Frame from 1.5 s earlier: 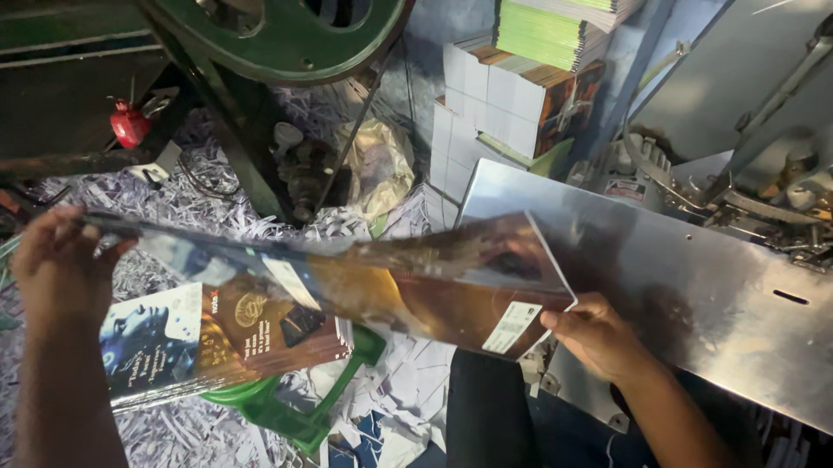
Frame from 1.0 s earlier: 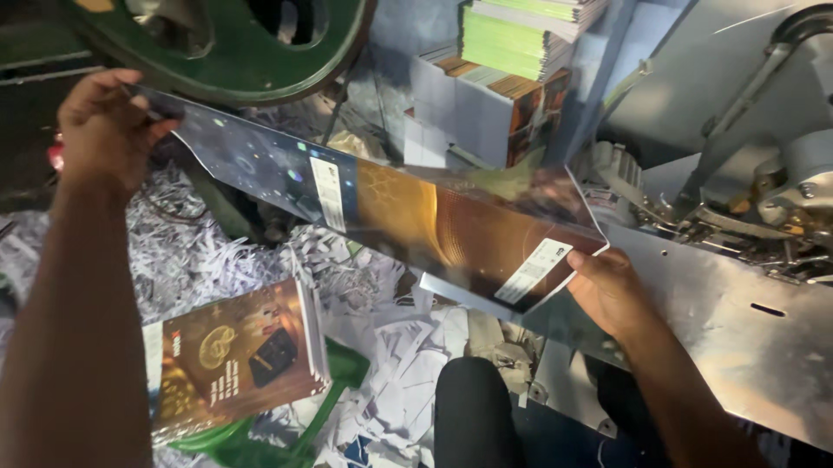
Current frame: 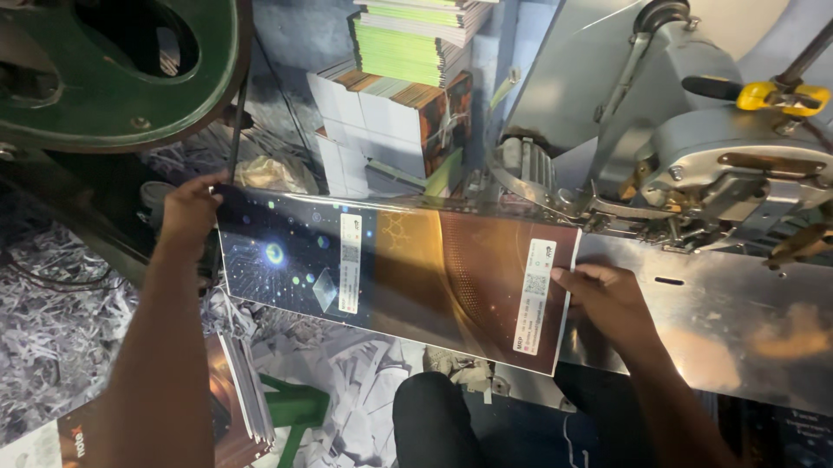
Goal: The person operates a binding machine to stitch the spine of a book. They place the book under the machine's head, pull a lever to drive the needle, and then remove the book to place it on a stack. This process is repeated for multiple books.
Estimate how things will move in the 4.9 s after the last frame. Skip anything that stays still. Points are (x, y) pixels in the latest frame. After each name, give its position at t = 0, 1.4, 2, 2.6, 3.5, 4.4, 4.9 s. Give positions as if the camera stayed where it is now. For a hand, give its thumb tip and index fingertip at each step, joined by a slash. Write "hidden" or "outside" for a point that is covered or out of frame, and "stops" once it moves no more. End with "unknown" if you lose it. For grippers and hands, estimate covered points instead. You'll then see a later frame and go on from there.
long blue and brown notebook: (372, 268) (463, 279) (486, 281) (491, 284) (559, 294) (619, 301) (631, 303)
left hand: (222, 199)/(225, 178) (299, 205)/(294, 182) (320, 202)/(313, 181) (324, 207)/(318, 182) (385, 218)/(386, 194) (436, 224)/(439, 201) (442, 230)/(440, 214)
right hand: (558, 275)/(555, 278) (663, 286)/(659, 285) (682, 293)/(708, 241) (691, 298)/(717, 241) (766, 305)/(798, 252) (716, 279)/(735, 245) (719, 278)/(746, 249)

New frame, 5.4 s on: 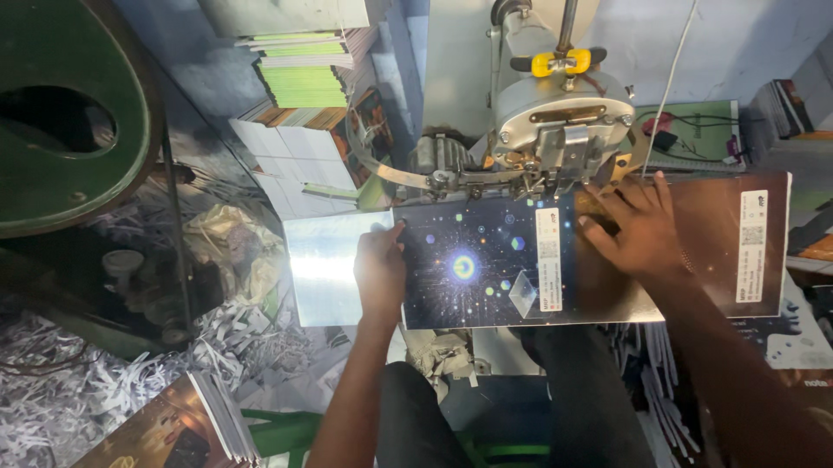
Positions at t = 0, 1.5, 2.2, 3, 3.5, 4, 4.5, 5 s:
long blue and brown notebook: (577, 256) (652, 251) (717, 245) (723, 245) (812, 260) outside outside outside
left hand: (392, 244)/(400, 227) (458, 241)/(470, 218) (514, 246)/(522, 215) (517, 252)/(525, 216) (518, 255)/(521, 223) (519, 248)/(515, 247) (523, 251)/(517, 246) (525, 258)/(520, 251)
right hand: (585, 227)/(592, 186) (590, 222)/(605, 183) (591, 223)/(595, 184) (696, 232)/(669, 178) (804, 230)/(803, 201) outside outside (752, 344)/(770, 308)

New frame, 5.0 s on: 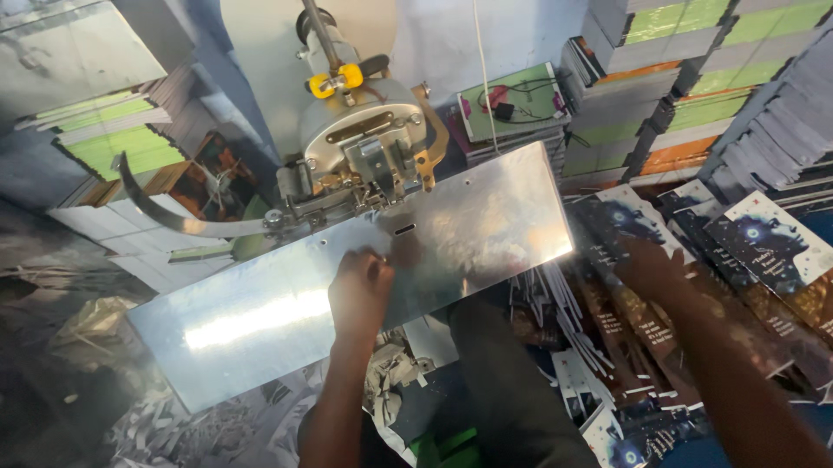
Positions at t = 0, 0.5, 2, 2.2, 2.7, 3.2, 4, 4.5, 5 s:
left hand: (385, 265)/(378, 260) (346, 283)/(335, 259) (209, 376)/(191, 364) (180, 445)/(157, 433) outside outside outside outside outside
right hand: (616, 270)/(620, 235) (549, 239)/(547, 209) (229, 303)/(210, 263) (234, 303)/(211, 266) (239, 307)/(216, 272) (239, 308)/(214, 273) outside/(208, 454) outside outside/(233, 455)

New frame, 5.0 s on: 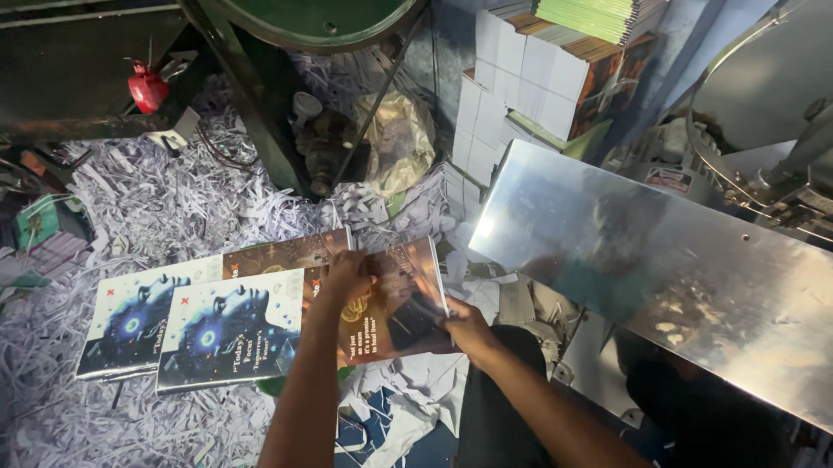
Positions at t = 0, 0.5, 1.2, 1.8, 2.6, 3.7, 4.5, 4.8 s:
long blue and brown notebook: (302, 321) (307, 323) (320, 315) (330, 303) (340, 307) (308, 331) (376, 130) (451, 149)
left hand: (373, 279)/(365, 247) (371, 276)/(360, 260) (276, 263)/(254, 246) (179, 348)/(176, 337) (157, 350)/(171, 329) (90, 319)/(103, 326) (145, 47)/(155, 56) (270, 46)/(276, 51)
right hand: (437, 321)/(434, 297) (436, 319)/(448, 288) (457, 327)/(455, 332) (476, 307)/(471, 316) (492, 301)/(490, 307) (510, 296)/(503, 299) (601, 222)/(588, 213) (647, 215)/(627, 210)

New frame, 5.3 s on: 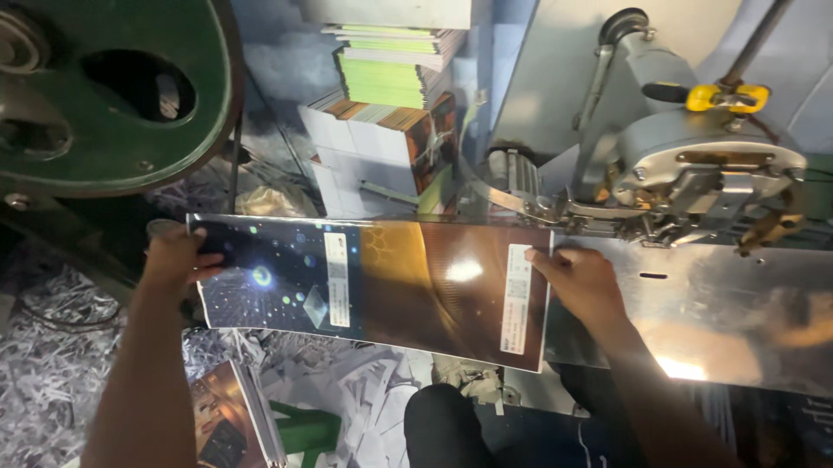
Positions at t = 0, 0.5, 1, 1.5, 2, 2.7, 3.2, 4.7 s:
long blue and brown notebook: (362, 279) (407, 281) (449, 281) (471, 284) (470, 286) (517, 289) (539, 289) (641, 295)
left hand: (202, 233)/(205, 230) (263, 228)/(267, 230) (294, 227)/(301, 224) (313, 229)/(318, 227) (313, 230)/(321, 228) (356, 232)/(343, 242) (374, 232)/(356, 239) (461, 240)/(444, 241)
right hand: (530, 257)/(549, 279) (588, 256)/(605, 277) (628, 258)/(647, 277) (658, 264)/(679, 224) (662, 270)/(673, 231) (720, 272)/(728, 233) (746, 273)/(756, 233) (673, 253)/(679, 224)

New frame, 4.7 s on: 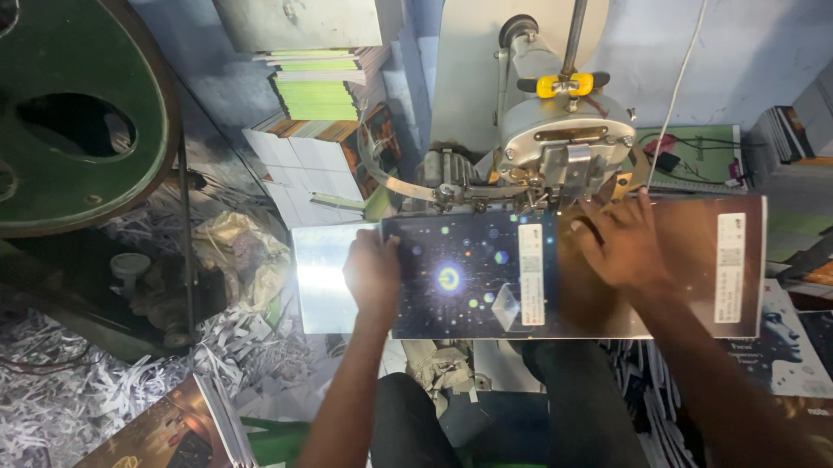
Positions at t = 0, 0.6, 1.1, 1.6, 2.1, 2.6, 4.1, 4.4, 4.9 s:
long blue and brown notebook: (557, 273) (585, 274) (622, 272) (651, 271) (678, 270) (717, 270) (719, 273) (718, 278) (723, 271)
left hand: (394, 242)/(379, 244) (411, 259)/(416, 238) (442, 265)/(452, 237) (467, 269)/(477, 236) (489, 265)/(499, 234) (523, 261)/(533, 232) (525, 263)/(536, 236) stops
right hand: (581, 231)/(586, 205) (593, 234)/(597, 204) (574, 241)/(579, 208) (600, 237)/(607, 210) (568, 239)/(573, 207) (597, 239)/(601, 205) (602, 241)/(605, 210) (600, 242)/(604, 214) (665, 257)/(644, 198)

